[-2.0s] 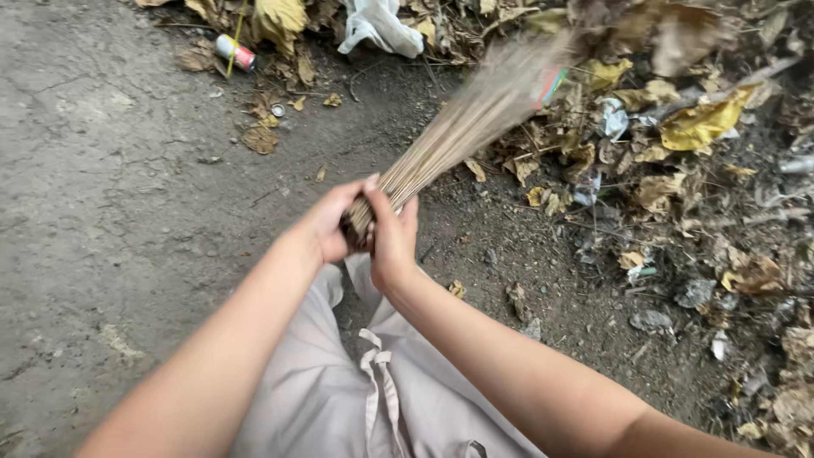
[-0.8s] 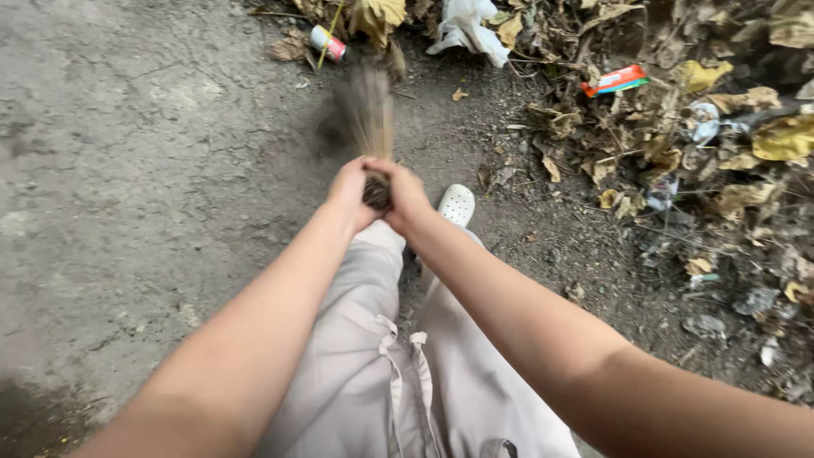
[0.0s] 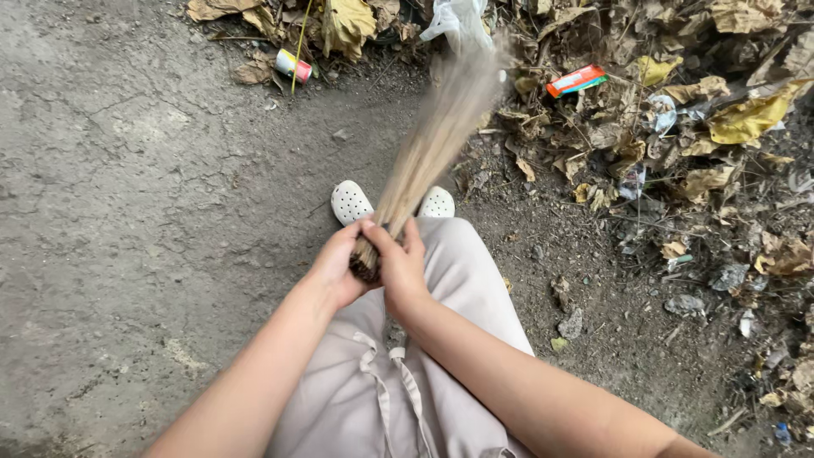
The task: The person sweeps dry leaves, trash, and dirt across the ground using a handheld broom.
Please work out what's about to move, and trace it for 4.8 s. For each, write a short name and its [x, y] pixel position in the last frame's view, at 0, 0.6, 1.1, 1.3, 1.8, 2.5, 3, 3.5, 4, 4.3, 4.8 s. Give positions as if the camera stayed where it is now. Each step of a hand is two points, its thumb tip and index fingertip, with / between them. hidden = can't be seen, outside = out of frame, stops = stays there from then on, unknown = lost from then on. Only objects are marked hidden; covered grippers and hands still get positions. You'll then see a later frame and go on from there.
stick broom: [426, 155] [345, 75] [456, 5] [347, 50] outside outside outside outside outside outside outside
crumpled white plastic bag: [458, 20] [458, 20] outside outside stops
brown cardboard piece: hidden hidden outside outside outside outside outside outside [621, 28] [615, 114] [615, 114]
pile of dry leaves and litter: [674, 108] [674, 108] outside outside outside outside outside outside outside outside outside
left hand: [371, 221]/[392, 224] [342, 96]/[362, 100] [378, 63]/[400, 81] [319, 94]/[348, 102] outside/[539, 10] [129, 24]/[146, 20] outside outside outside outside outside
right hand: [371, 228]/[379, 217] [346, 100]/[344, 108] [388, 62]/[397, 72] [324, 97]/[326, 115] outside [121, 7]/[126, 29] outside outside outside outside outside

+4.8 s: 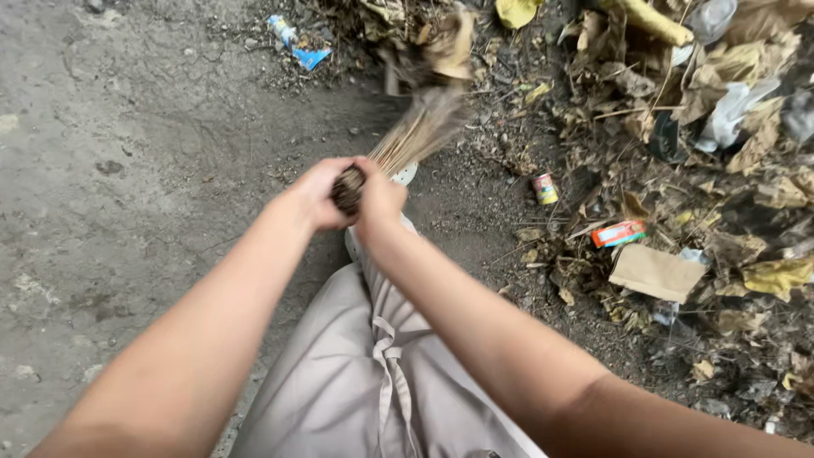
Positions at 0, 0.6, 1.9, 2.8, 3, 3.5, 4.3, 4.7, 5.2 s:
stick broom: [402, 145] [328, 57] outside outside outside outside outside outside outside
thin twig: hidden hidden hidden hidden hidden hidden outside outside [371, 91]
pile of dry leaves and litter: [706, 140] [662, 90] [662, 90] [662, 90] [662, 90] outside outside [644, 136] [644, 136]
left hand: [358, 162]/[368, 169] [317, 77]/[327, 78] [166, 22]/[195, 24] outside outside outside outside outside outside
right hand: [365, 156]/[365, 161] [312, 69]/[313, 84] [183, 13]/[193, 45] outside outside outside outside outside/[243, 9] [416, 22]/[390, 35]

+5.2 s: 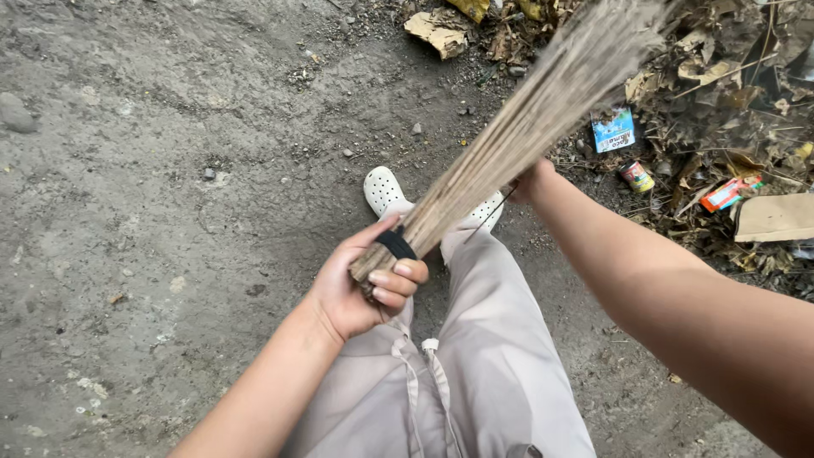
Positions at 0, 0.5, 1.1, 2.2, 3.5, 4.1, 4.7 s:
stick broom: [502, 142] [369, 133] [242, 105] [427, 61] outside outside outside
thin twig: [493, 210] [508, 148] [508, 206] hidden hidden hidden hidden
pile of dry leaves and litter: [731, 95] [731, 95] [731, 95] [731, 95] [731, 95] [731, 95] outside
left hand: [390, 213]/[426, 236] [302, 191]/[328, 200] [204, 147]/[242, 148] [400, 105]/[425, 104] outside outside outside
right hand: [510, 135]/[487, 150] [513, 138]/[505, 141] [503, 162]/[496, 159] [415, 87]/[428, 101] outside outside outside

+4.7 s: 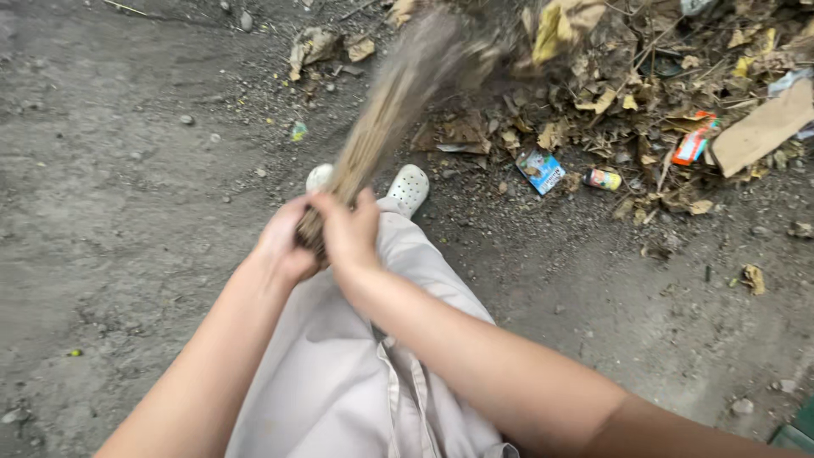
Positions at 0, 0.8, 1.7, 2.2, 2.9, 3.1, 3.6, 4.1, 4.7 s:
stick broom: [375, 127] [272, 97] outside outside outside outside outside outside outside
pile of dry leaves and litter: [636, 76] [603, 29] outside outside outside stops
left hand: [320, 193]/[344, 192] [244, 159]/[268, 159] outside outside outside outside outside outside outside
right hand: [319, 196]/[332, 186] [237, 153]/[249, 153] outside outside outside outside outside outside outside

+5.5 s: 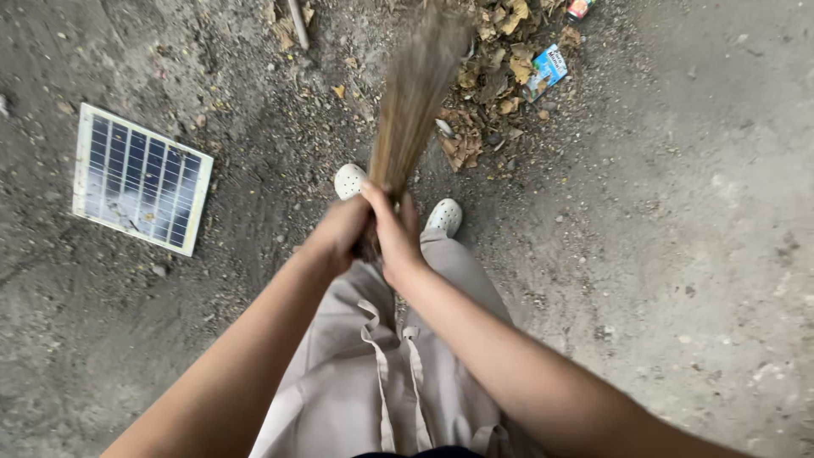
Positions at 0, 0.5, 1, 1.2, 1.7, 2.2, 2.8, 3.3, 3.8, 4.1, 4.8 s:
stick broom: [404, 121] [371, 66] [537, 190] [508, 167] [483, 106] [576, 205] [549, 95] [503, 16] outside [590, 66] [627, 64]
blue drink pouch: [547, 70] [547, 70] [547, 70] [547, 70] [547, 70] [547, 70] [547, 70] [547, 70] [547, 70] [547, 70] outside
pile of dry leaves and litter: [496, 64] [503, 50] [555, 46] [555, 46] [564, 61] [549, 74] [548, 16] outside outside stops
left hand: [374, 191]/[388, 203] [360, 97]/[368, 105] [503, 219]/[511, 234] [489, 172]/[500, 183] [479, 122]/[480, 118] [557, 205]/[563, 217] [534, 146]/[534, 148] [459, 20]/[471, 33] outside [560, 131]/[570, 136] [618, 127]/[632, 135]
right hand: [370, 188]/[375, 179] [365, 86]/[343, 102] [515, 216]/[505, 219] [499, 173]/[473, 186] [507, 132]/[472, 119] [574, 201]/[547, 212] [572, 140]/[537, 137] [470, 13]/[450, 42] outside [588, 121]/[561, 117] [645, 127]/[612, 123]

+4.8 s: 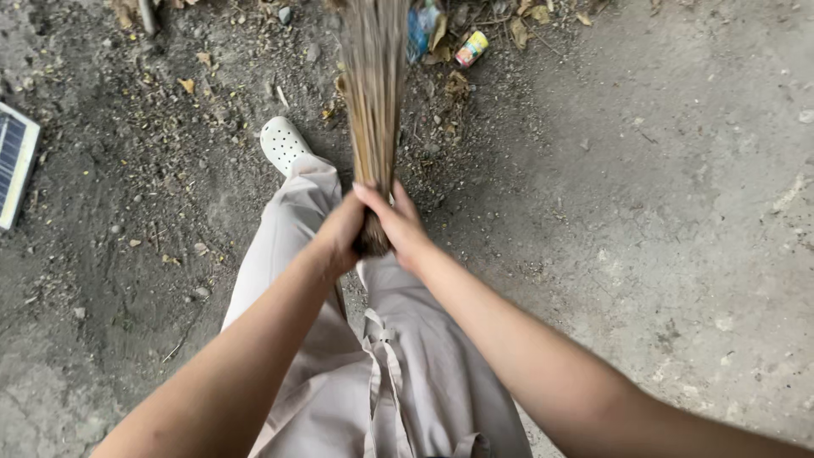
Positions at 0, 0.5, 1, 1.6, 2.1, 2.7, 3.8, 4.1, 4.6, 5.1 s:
stick broom: [374, 114] [406, 93] outside outside [506, 99] [599, 115] outside outside outside outside
blue drink pouch: [424, 31] [495, 73] [495, 73] [495, 73] [495, 73] hidden hidden hidden hidden hidden
left hand: [368, 183]/[390, 194] [368, 89]/[382, 96] outside [324, 30]/[345, 54] [482, 104]/[495, 114] [577, 136]/[587, 154] outside outside outside outside
right hand: [362, 189]/[371, 176] [375, 84]/[360, 107] outside [339, 25]/[321, 32] [496, 89]/[468, 111] [602, 133]/[573, 143] outside outside outside outside

